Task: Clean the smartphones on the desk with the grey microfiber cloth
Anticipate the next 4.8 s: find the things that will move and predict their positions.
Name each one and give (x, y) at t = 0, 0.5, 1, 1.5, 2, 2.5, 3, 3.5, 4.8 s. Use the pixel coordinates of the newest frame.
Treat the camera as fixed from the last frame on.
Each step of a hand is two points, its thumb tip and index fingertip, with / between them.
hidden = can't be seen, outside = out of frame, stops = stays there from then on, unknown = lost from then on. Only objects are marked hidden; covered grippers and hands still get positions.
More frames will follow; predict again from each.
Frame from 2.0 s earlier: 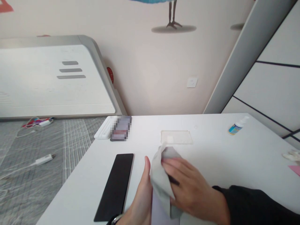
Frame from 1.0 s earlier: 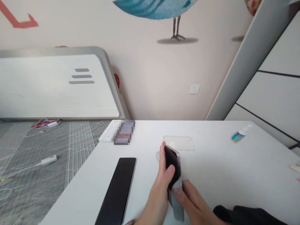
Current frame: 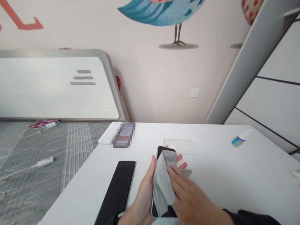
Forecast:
lavender smartphone with black screen: (165, 180) (166, 180) (168, 179) (162, 177) (161, 175) (142, 169) (135, 189) (132, 183) (132, 192)
grey microfiber cloth: (165, 181) (169, 163) (159, 192) (169, 166) (167, 167) (164, 199) (172, 183) (172, 186) hidden
left hand: (157, 155)/(180, 158) (160, 154)/(179, 153) (164, 159)/(178, 156) (154, 152)/(173, 149) (153, 152)/(167, 146) (123, 167)/(132, 143) outside/(104, 164) (107, 212)/(109, 156) outside/(101, 168)
right hand: (163, 210)/(158, 177) (161, 214)/(161, 170) (165, 216)/(156, 193) (169, 221)/(162, 173) (170, 216)/(161, 170) (177, 208)/(153, 184) (174, 178)/(165, 173) (174, 166)/(165, 177) unknown

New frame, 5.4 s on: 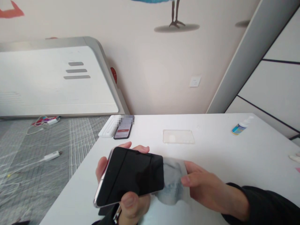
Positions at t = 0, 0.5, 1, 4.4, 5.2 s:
lavender smartphone with black screen: (132, 175) (136, 176) (151, 182) hidden (175, 174)
grey microfiber cloth: (172, 181) (171, 196) (180, 180) (169, 171) (173, 157)
left hand: (128, 201)/(105, 165) (136, 198)/(116, 169) (158, 210)/(136, 178) unknown
right hand: (181, 194)/(162, 184) (178, 191)/(163, 180) (178, 184)/(166, 170) (179, 199)/(165, 167) (167, 207)/(165, 150)

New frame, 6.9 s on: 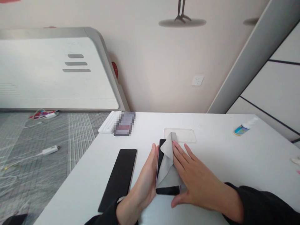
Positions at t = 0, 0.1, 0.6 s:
grey microfiber cloth: (169, 165) (167, 172) (167, 177)
left hand: (156, 145)/(163, 141) (157, 146)/(165, 143) (158, 147)/(168, 145)
right hand: (168, 221)/(166, 156) (167, 214)/(162, 165) (170, 219)/(160, 172)

